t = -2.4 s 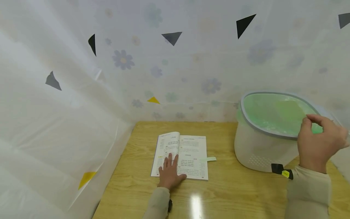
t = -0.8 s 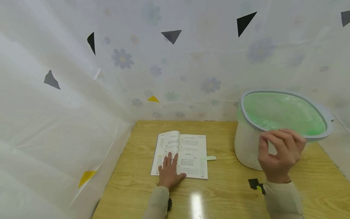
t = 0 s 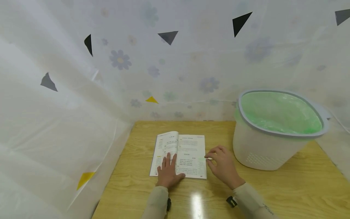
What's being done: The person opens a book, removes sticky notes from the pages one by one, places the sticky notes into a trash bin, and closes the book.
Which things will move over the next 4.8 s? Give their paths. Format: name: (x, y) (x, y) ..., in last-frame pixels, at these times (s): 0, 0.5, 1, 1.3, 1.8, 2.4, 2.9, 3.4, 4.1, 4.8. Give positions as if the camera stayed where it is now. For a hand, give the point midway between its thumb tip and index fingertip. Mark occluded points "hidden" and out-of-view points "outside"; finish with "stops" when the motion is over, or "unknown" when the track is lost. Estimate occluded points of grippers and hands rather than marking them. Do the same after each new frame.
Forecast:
narrow pale green sticky strip: (207, 159) (207, 159) (207, 159) (207, 159) (205, 158) (206, 158) (207, 157) (206, 157) (215, 126) (271, 112)
right hand: (207, 159) (209, 160) (207, 155) (207, 157) (209, 158) (213, 157) (215, 157) (215, 155) (231, 127) (281, 111)

